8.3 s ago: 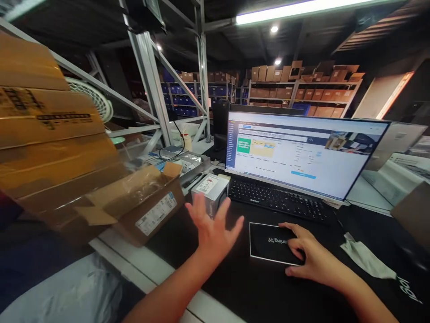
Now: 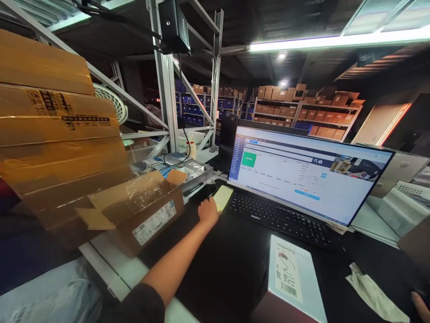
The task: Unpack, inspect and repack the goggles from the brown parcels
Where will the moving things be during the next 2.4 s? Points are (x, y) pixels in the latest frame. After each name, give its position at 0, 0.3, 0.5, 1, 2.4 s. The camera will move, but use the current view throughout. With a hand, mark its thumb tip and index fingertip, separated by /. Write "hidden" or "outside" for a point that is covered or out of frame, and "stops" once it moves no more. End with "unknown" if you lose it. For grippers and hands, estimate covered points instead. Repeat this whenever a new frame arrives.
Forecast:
yellow sticker sheet: (222, 197) (222, 194) (240, 204) (250, 217) (223, 197)
left hand: (220, 213)/(214, 201) (225, 204)/(217, 191) (244, 215)/(236, 201) (258, 229)/(252, 221) (224, 203)/(218, 193)

